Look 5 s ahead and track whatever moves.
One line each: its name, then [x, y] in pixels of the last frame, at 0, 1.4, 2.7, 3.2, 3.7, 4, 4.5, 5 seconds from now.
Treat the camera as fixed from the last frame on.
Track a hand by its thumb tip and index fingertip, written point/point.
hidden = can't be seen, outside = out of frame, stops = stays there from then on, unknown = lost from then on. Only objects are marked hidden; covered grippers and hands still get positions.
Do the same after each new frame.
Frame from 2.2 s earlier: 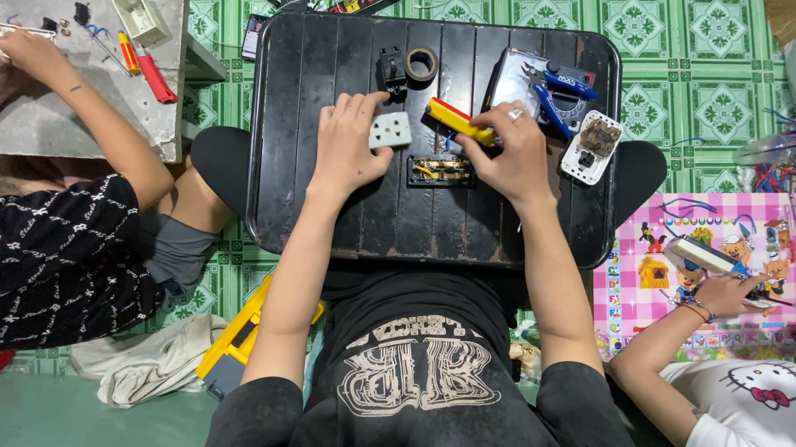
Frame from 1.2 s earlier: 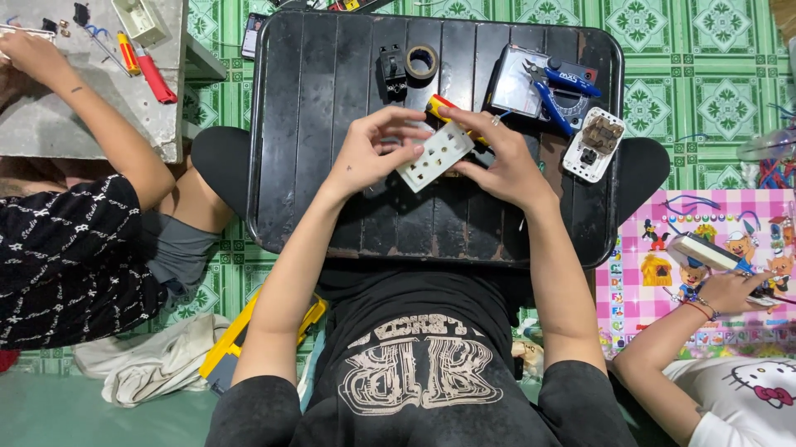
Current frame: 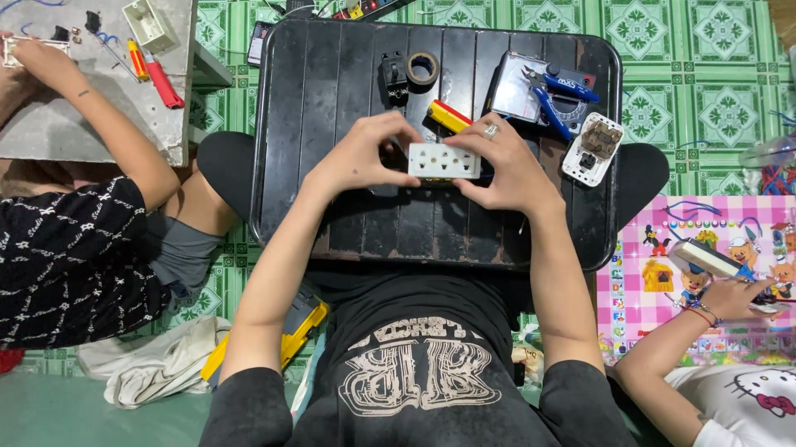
black socket base with wires: [442, 183] hidden hidden hidden [435, 140] [412, 148] stops
left hand: [421, 182]/[420, 144] [425, 187]/[420, 157] [422, 185]/[417, 157] [424, 191]/[413, 159] [417, 171]/[425, 145] [414, 166]/[429, 140] [421, 167]/[433, 140] [429, 176]/[434, 140]
right hand: [453, 177]/[449, 142] [457, 191]/[452, 157] [457, 187]/[451, 152] [456, 190]/[451, 153] [462, 178]/[458, 148] stops

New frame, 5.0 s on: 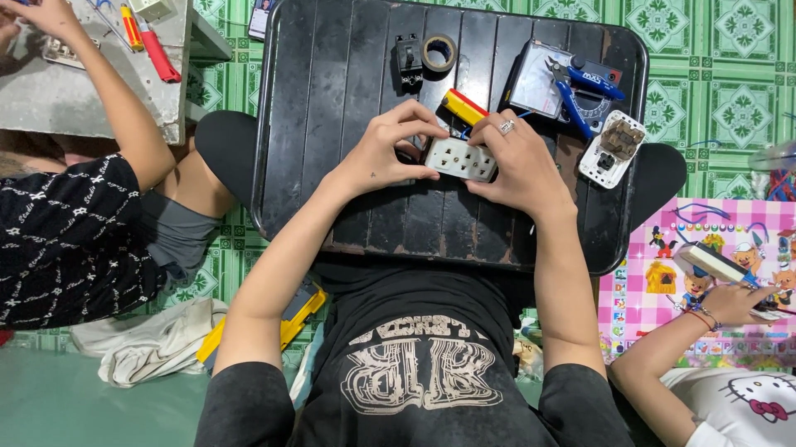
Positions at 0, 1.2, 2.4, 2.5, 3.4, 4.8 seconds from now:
white socket cover plate: [461, 160] [461, 157] [465, 164] [466, 163] [476, 135] [469, 140]
black socket base with wires: [429, 149] [428, 146] [432, 152] [432, 151] [453, 158] [451, 170]
left hand: [441, 173]/[448, 136] [437, 165]/[446, 131] [436, 170]/[447, 138] [435, 171]/[446, 136] [427, 143]/[432, 142] [422, 148]/[429, 146]
right hand: [464, 179]/[475, 147] [465, 178]/[470, 145] [465, 189]/[476, 151] [468, 187]/[477, 150] [475, 156]/[489, 123] [467, 161]/[482, 127]

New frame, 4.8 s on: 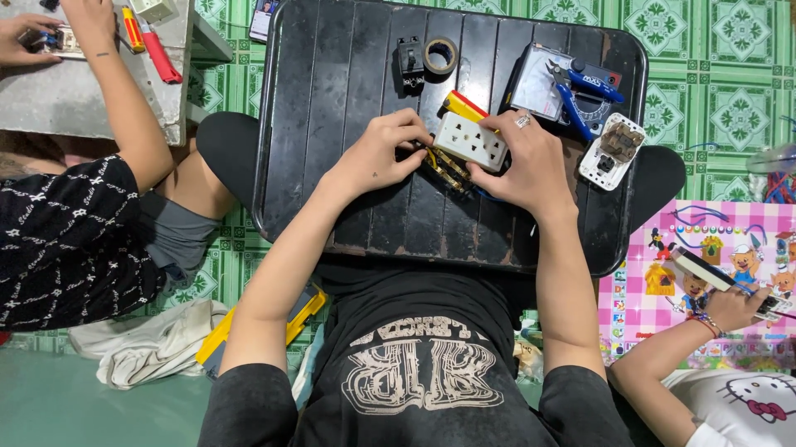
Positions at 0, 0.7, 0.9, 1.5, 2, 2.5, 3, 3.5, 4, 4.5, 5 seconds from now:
white socket cover plate: [471, 142] [473, 139] [472, 141] [469, 161] [462, 165] [455, 166] [461, 157] [458, 155] [459, 152] [460, 145] [465, 147]
black socket base with wires: [453, 171] [454, 169] [453, 170] [448, 174] [440, 175] [436, 160] [433, 142] [430, 141] [428, 140] [430, 128] [439, 129]
left hand: [424, 150]/[431, 147] [427, 149]/[431, 141] [427, 146]/[429, 131] [424, 149]/[443, 119] [423, 152]/[443, 118] [417, 172]/[443, 129] [431, 168]/[441, 118] [432, 169]/[435, 122] [433, 167]/[432, 117] [439, 151]/[437, 100] [447, 159]/[441, 103]
right hand: [469, 162]/[484, 129] [471, 161]/[484, 125] [470, 162]/[484, 126] [464, 187]/[467, 140] [459, 193]/[464, 145] [451, 194]/[457, 145] [458, 178]/[466, 140] [468, 171]/[457, 131] [464, 166]/[458, 128] [460, 159]/[463, 122] [457, 144]/[469, 103]

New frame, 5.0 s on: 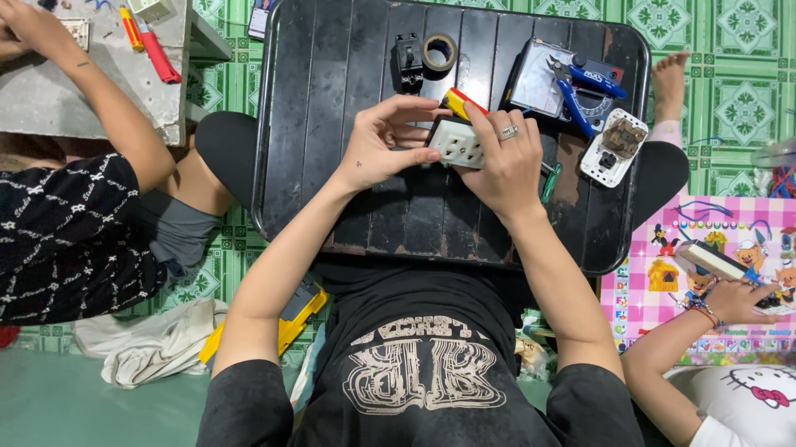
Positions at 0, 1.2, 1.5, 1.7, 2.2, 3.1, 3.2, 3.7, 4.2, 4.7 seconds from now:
white socket cover plate: [464, 145] [455, 135] [457, 149] [457, 151] [451, 150] [455, 179] stops
black socket base with wires: [438, 127] [454, 117] [456, 135] [456, 138] [459, 128] hidden hidden hidden hidden hidden
yellow and red screwdriver: [466, 106] [466, 106] [466, 106] [466, 106] [466, 106] [486, 121] [491, 121] [538, 120] [500, 128] [485, 138]
left hand: [445, 157]/[439, 100] [439, 152]/[437, 103] [440, 159]/[439, 130] [439, 160]/[440, 133] [446, 161]/[459, 132] [452, 194]/[462, 162] [451, 193]/[456, 159] [456, 191]/[460, 157] stops
right hand: [456, 142]/[468, 101] [461, 141]/[484, 114] [471, 149]/[489, 119] [469, 154]/[485, 130] [466, 153]/[475, 122] [491, 134]/[492, 113] [491, 128]/[492, 108] [518, 145]/[523, 106] [481, 151]/[491, 114] [466, 161]/[487, 115]

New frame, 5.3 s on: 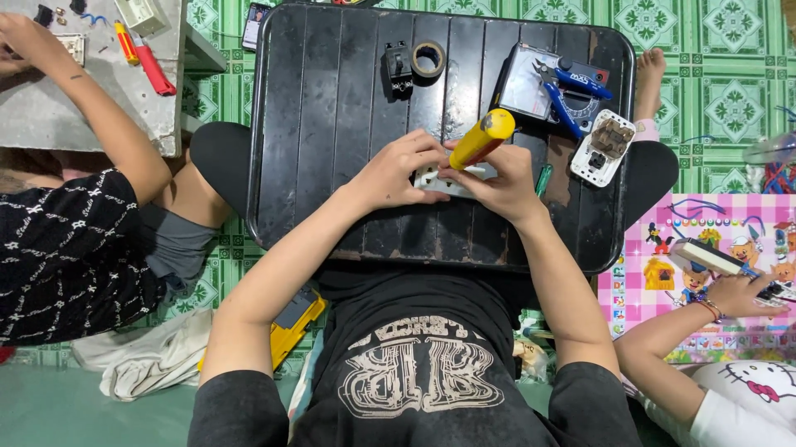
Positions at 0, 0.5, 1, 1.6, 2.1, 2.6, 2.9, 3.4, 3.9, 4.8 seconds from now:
yellow and red screwdriver: [475, 145] [463, 144] [463, 149] [452, 150] [475, 136] [467, 136] [478, 153] [471, 157] [465, 164] [469, 151]
right hand: [443, 169]/[450, 153] [436, 166]/[442, 158] [439, 171]/[443, 160] [436, 172]/[435, 166] [441, 166]/[442, 161] [451, 159]/[440, 142] [445, 181]/[460, 138] [450, 176]/[455, 153] [441, 184]/[445, 158] [448, 175]/[447, 150]

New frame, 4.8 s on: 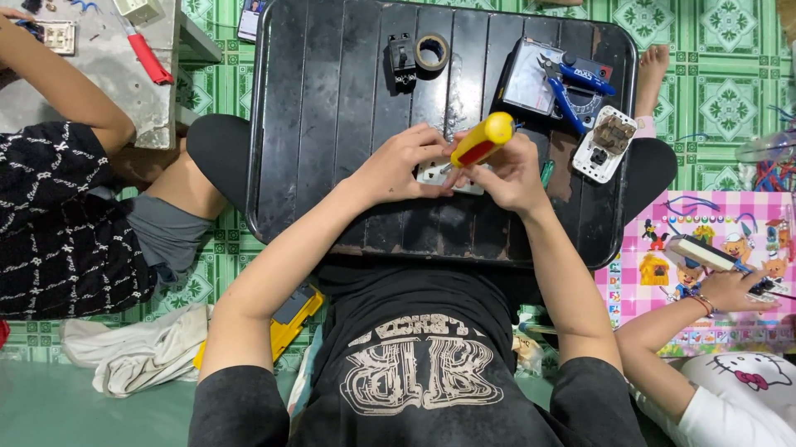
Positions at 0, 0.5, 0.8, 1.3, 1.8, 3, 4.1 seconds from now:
yellow and red screwdriver: [476, 145] [479, 145] [493, 136] [542, 126] [515, 126] [508, 140] [504, 145]
right hand: [454, 170]/[452, 145] [457, 163]/[456, 144] [457, 158]/[466, 131] [512, 141]/[504, 120] [488, 150]/[479, 122] [475, 165]/[469, 137] [466, 169]/[475, 131]

